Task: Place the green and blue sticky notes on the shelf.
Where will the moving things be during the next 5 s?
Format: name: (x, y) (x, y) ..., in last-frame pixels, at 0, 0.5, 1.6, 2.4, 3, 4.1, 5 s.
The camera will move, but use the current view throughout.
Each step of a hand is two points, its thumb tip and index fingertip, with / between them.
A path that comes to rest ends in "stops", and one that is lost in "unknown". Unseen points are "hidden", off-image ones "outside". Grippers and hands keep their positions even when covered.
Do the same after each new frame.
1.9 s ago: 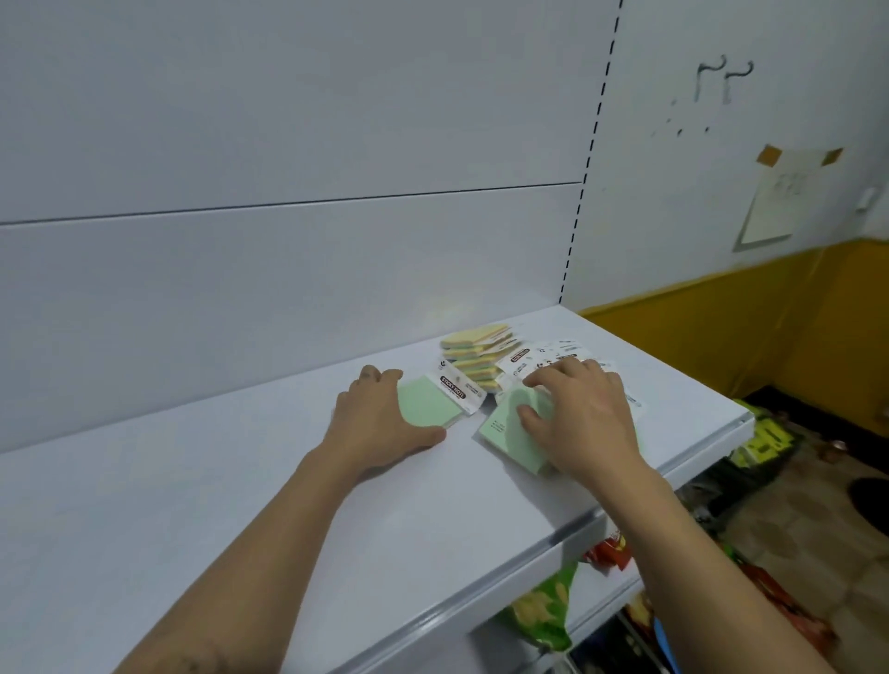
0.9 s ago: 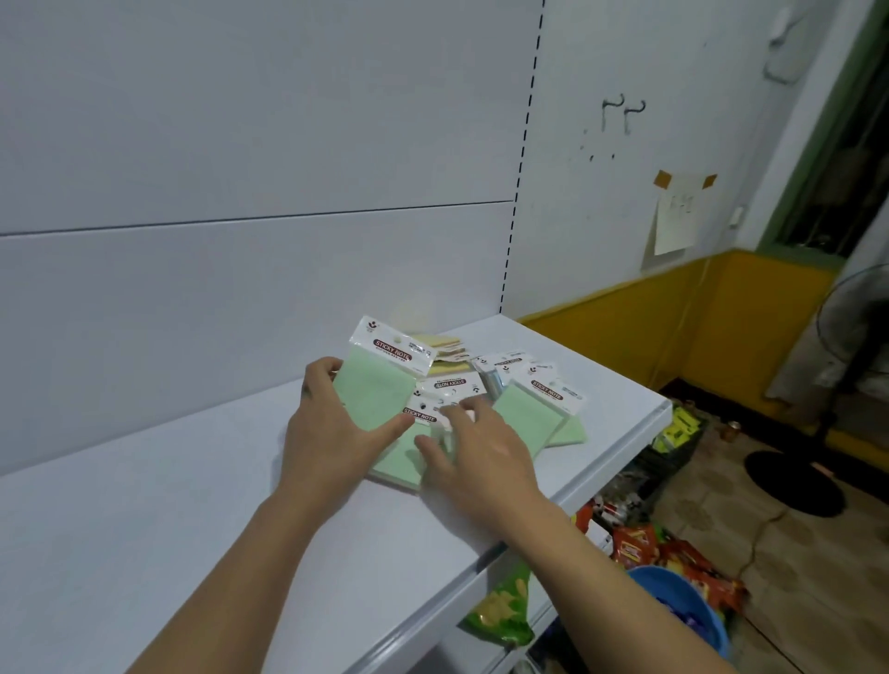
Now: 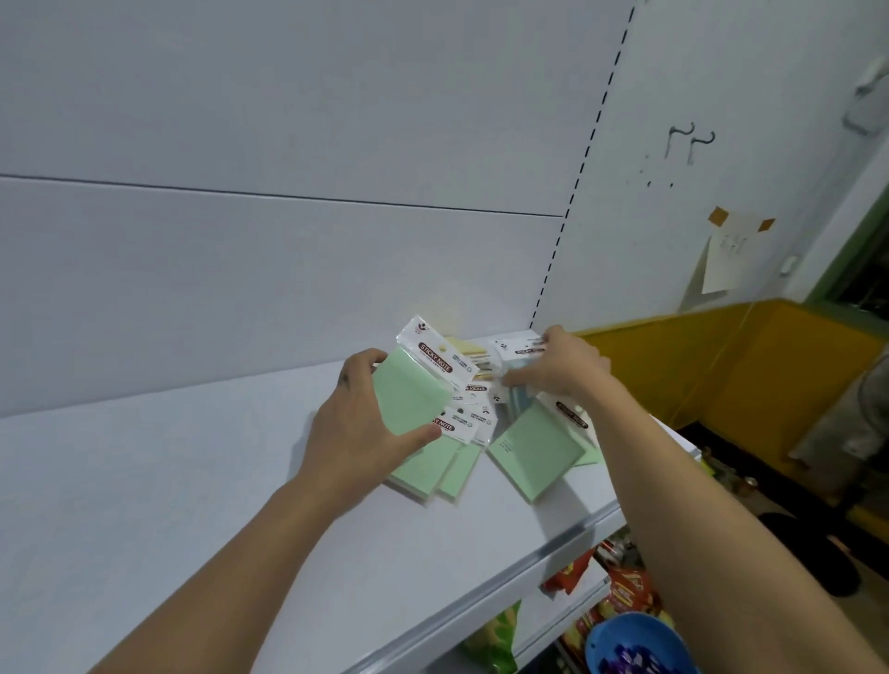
green sticky note pack: (420, 379) (395, 377) (255, 346) outside outside outside outside
blue sticky note pack: (520, 367) (492, 385) (369, 290) outside outside outside outside
left hand: (441, 427)/(386, 359) (399, 393)/(360, 347) (221, 362)/(205, 352) outside outside outside outside
right hand: (497, 378)/(541, 350) (482, 372)/(504, 328) (384, 300)/(398, 294) outside outside outside outside

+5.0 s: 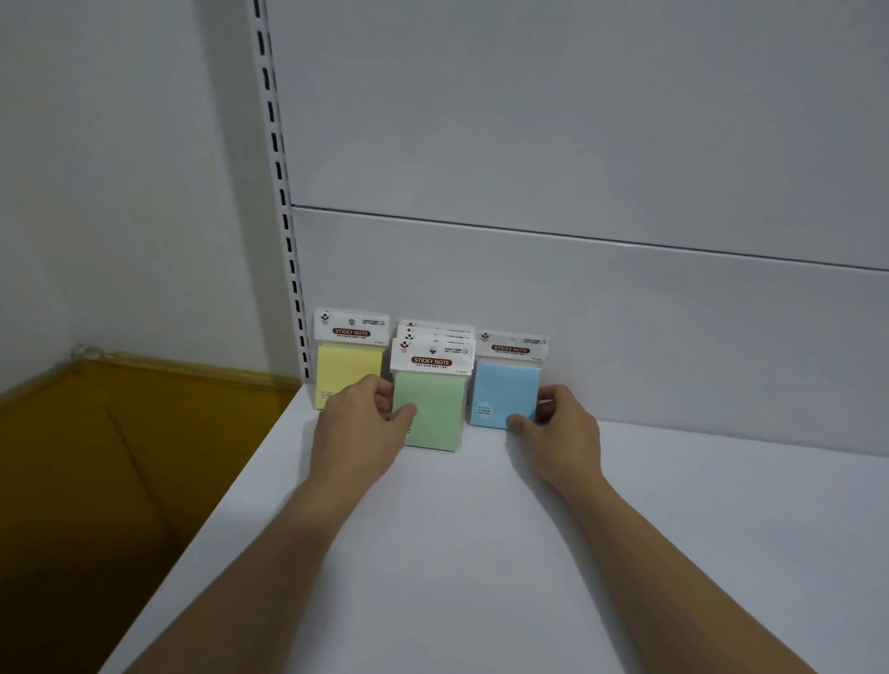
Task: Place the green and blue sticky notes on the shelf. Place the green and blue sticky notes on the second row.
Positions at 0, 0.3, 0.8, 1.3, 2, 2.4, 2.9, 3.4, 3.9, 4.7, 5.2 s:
green sticky note pack: (429, 396) (430, 395) (417, 373) (417, 373) (417, 373) (417, 373) (417, 373) (417, 373) (417, 373) (417, 373) hidden
green sticky note pack: outside outside outside outside outside outside outside outside outside (583, 411) (446, 404)
blue sticky note pack: outside outside outside outside outside outside outside outside outside (715, 420) (531, 390)
left hand: (412, 400)/(395, 391) (408, 392)/(381, 380) (515, 401)/(497, 365) (844, 455)/(812, 394) outside outside outside outside outside (546, 422)/(539, 407) (427, 410)/(418, 395)
right hand: (513, 417)/(529, 401) (515, 412)/(539, 393) (602, 415)/(632, 361) outside outside outside outside outside outside (708, 429)/(710, 428) (543, 401)/(546, 396)

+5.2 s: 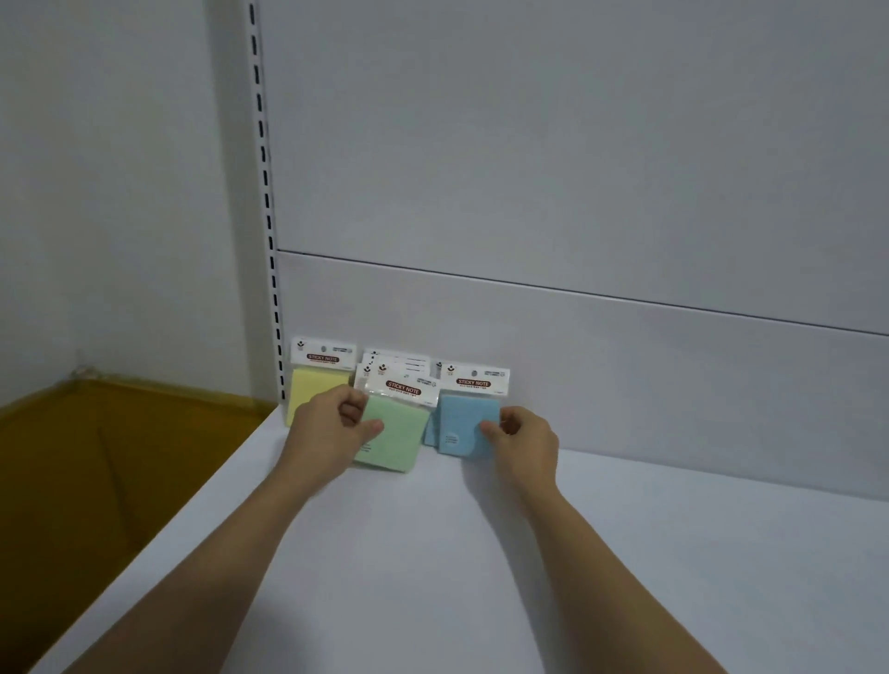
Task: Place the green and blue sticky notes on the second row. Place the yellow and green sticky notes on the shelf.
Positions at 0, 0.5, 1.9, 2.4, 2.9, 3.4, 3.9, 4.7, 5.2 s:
left hand: (381, 427)/(372, 413) (368, 430)/(353, 412) (798, 466)/(791, 389) outside outside outside outside outside outside
right hand: (486, 424)/(489, 420) (460, 447)/(480, 415) outside outside outside outside outside outside outside

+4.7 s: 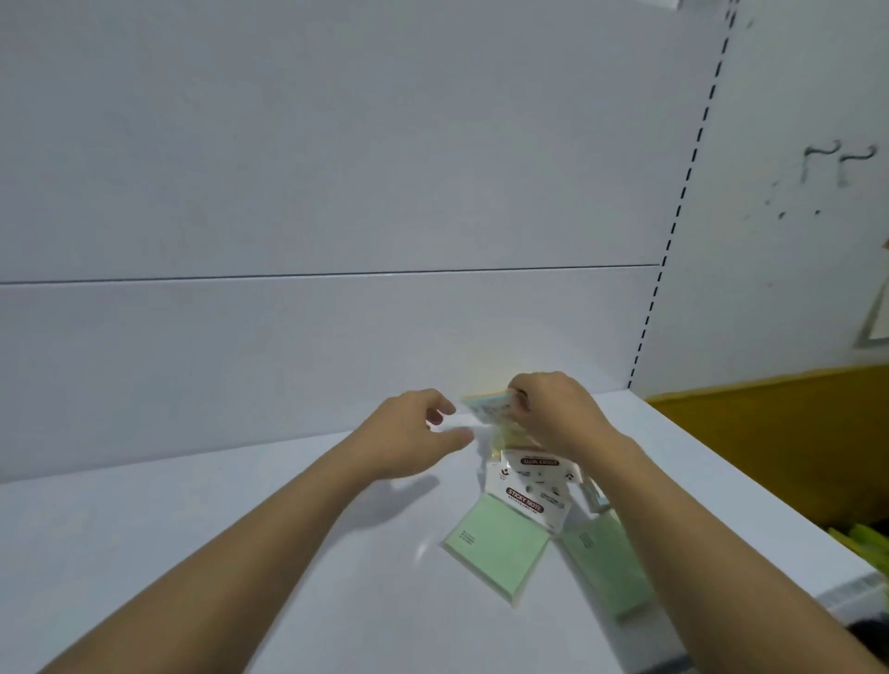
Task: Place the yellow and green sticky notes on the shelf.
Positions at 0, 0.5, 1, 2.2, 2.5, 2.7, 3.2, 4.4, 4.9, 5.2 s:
yellow sticky note pack: (493, 404) (476, 423) (450, 426) (232, 474) (24, 510) outside outside outside outside outside
green sticky note pack: (506, 534) (506, 534) (507, 533) (378, 462) (232, 433) (137, 451) outside outside outside outside
left hand: (471, 428)/(455, 408) (478, 423)/(479, 428) (443, 438)/(440, 424) (228, 496)/(224, 472) (18, 532)/(15, 511) outside outside outside outside outside
right hand: (520, 398)/(519, 407) (502, 402)/(488, 391) (532, 472)/(542, 468) (388, 472)/(401, 456) (254, 446)/(259, 440) (163, 466)/(170, 460) outside outside outside outside

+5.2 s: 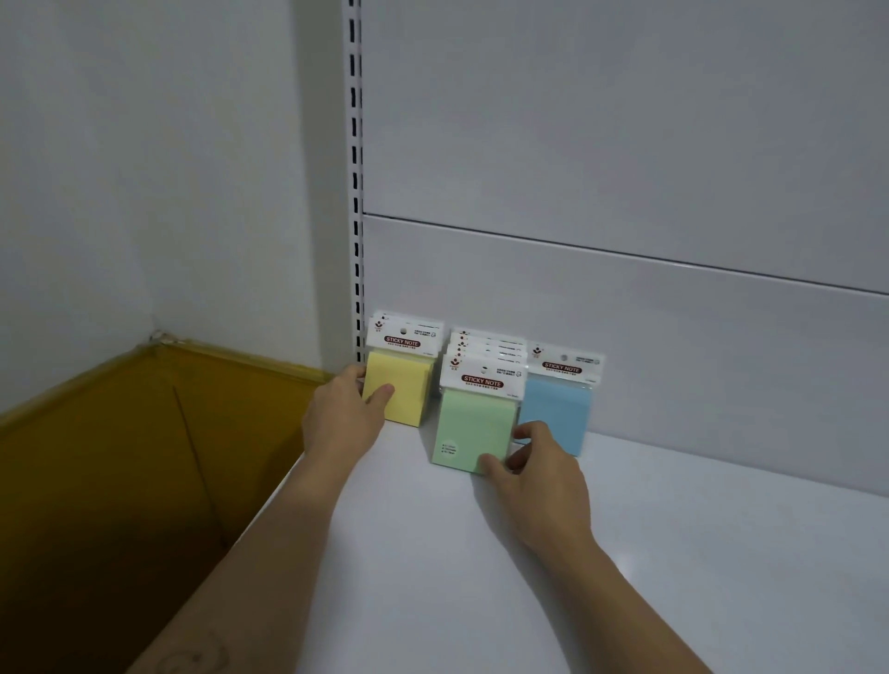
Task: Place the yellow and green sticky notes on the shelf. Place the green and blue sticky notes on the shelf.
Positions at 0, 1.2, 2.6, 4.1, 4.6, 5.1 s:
left hand: (387, 379)/(370, 371) (807, 478)/(792, 405) outside outside outside outside
right hand: (489, 452)/(511, 435) (860, 479)/outside outside outside outside outside

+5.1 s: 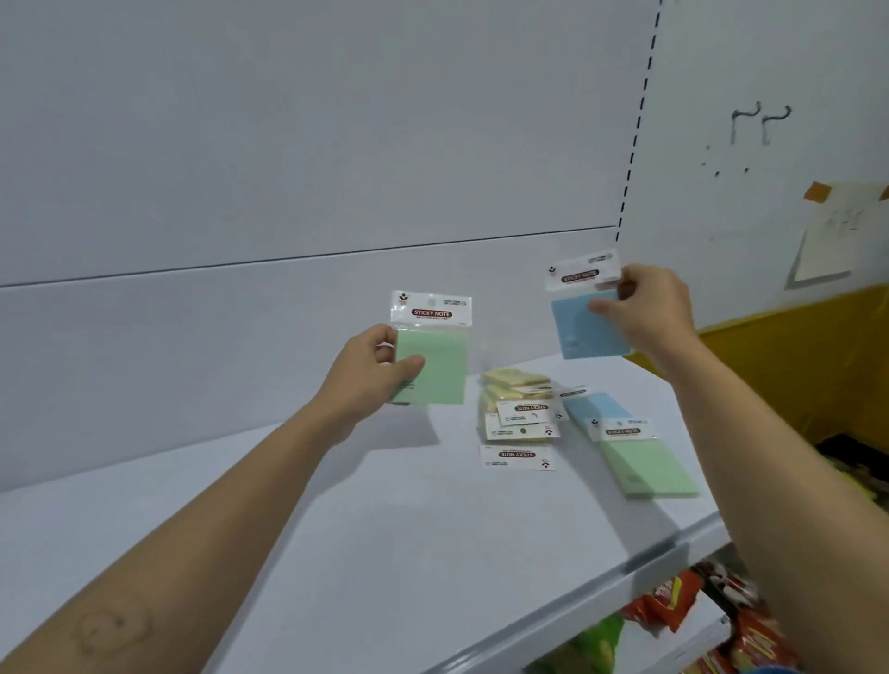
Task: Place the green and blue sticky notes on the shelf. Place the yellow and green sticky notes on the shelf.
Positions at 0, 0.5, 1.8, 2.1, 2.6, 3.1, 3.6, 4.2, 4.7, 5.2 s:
green sticky note pack: (431, 349) (255, 336) outside outside outside outside outside outside hidden hidden
blue sticky note pack: (588, 306) (380, 301) outside outside outside outside outside outside hidden hidden
left hand: (419, 361)/(411, 354) (233, 359)/(226, 346) outside outside outside outside outside (240, 401)/(248, 330) (493, 418)/(490, 366) (528, 408)/(523, 372)
right hand: (592, 302)/(605, 297) (392, 303)/(404, 292) outside outside outside outside outside (312, 370)/(361, 289) (590, 407)/(625, 364) (612, 434)/(636, 395)

